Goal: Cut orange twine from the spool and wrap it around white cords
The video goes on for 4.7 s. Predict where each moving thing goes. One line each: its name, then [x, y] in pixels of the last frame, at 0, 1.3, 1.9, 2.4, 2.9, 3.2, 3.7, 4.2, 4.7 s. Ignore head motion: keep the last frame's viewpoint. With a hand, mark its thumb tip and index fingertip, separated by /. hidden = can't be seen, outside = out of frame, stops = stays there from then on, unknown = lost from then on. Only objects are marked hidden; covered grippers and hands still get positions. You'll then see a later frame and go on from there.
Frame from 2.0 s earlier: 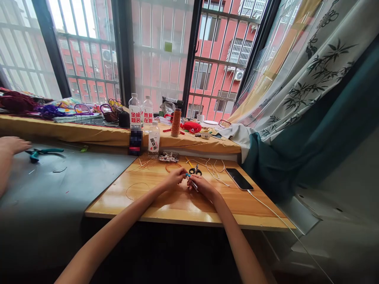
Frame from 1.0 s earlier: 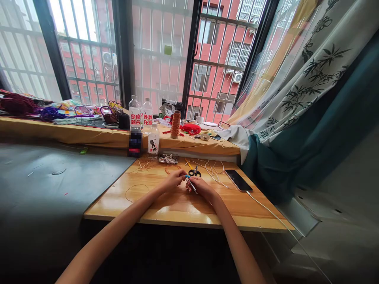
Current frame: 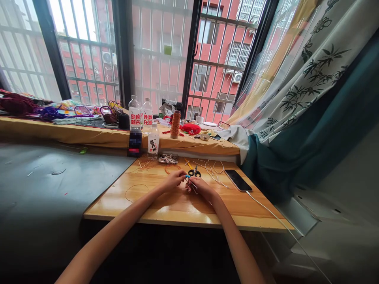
left hand: [187, 176]/[188, 179] [187, 177]/[187, 179] [187, 176]/[187, 179] [187, 176]/[187, 179] [186, 176]/[187, 180] [187, 177]/[187, 180] [186, 177]/[187, 180] [180, 173]/[179, 176] [179, 179]/[179, 178]

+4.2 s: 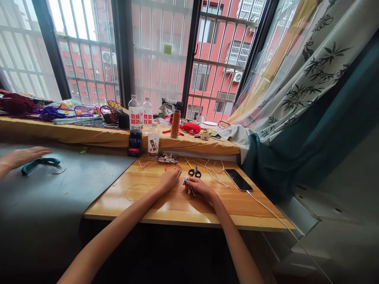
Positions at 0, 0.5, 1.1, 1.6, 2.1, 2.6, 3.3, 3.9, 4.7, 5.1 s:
length of orange twine: [172, 167] [172, 168] [172, 169] [172, 168] [175, 170] [180, 173] [180, 174] [181, 174] [181, 174] [178, 170]
left hand: [180, 173]/[179, 176] [179, 178]/[180, 178] [184, 182]/[184, 183] [178, 177]/[180, 176] [183, 181]/[182, 180] [177, 175]/[180, 174] [181, 175]/[184, 172] [180, 171]/[184, 170] [182, 173]/[187, 171] [183, 177]/[187, 174]

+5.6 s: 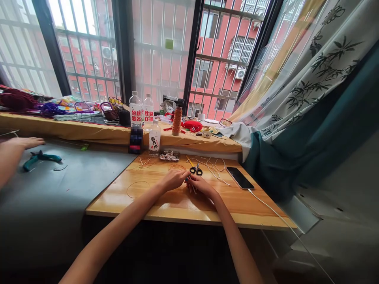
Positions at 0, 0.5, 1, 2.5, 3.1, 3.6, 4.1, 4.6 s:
right hand: [185, 178]/[187, 183] [186, 178]/[187, 183] [186, 177]/[188, 184] [190, 174]/[189, 179] [191, 175]/[190, 176] [190, 175]/[189, 177] [189, 176]/[186, 177] [188, 175]/[186, 177]

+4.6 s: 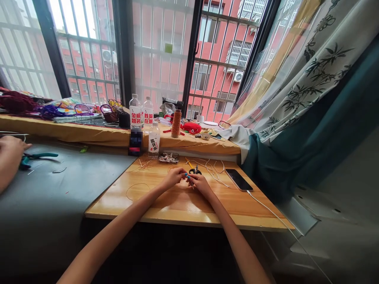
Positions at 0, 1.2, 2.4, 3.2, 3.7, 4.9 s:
right hand: [187, 177]/[185, 179] [188, 177]/[187, 181] [185, 180]/[182, 185] [185, 182]/[184, 188] stops

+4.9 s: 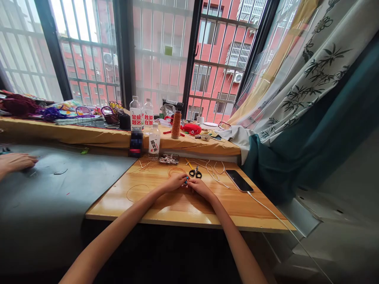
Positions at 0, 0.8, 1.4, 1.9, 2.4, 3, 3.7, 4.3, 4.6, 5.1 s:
length of orange twine: [175, 170] [175, 170] [176, 172] [175, 172] [174, 172] [174, 172] [174, 173] [182, 184] stops
left hand: [188, 178]/[189, 182] [186, 179]/[188, 183] [186, 179]/[189, 182] [186, 178]/[188, 181] [185, 177]/[192, 169] [182, 180]/[192, 178] [183, 178]/[189, 178] [185, 179]/[188, 180] stops

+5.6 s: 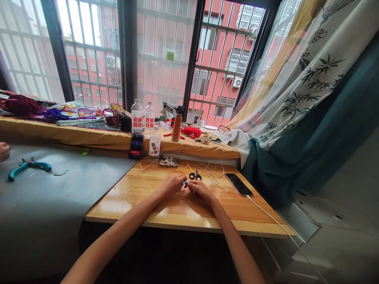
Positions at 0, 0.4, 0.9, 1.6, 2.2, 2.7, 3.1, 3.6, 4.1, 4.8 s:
white cord bundle with blue clip: [186, 184] [185, 184] [185, 185] [186, 184] [189, 180] [193, 178] [193, 180] [188, 183] stops
right hand: [186, 183]/[187, 189] [186, 184]/[187, 190] [186, 184]/[189, 191] [187, 184]/[187, 189] [190, 180]/[192, 185] [194, 178]/[192, 183] [194, 179]/[192, 183] [189, 185]/[188, 188] [187, 185]/[185, 189] [186, 183]/[184, 186]

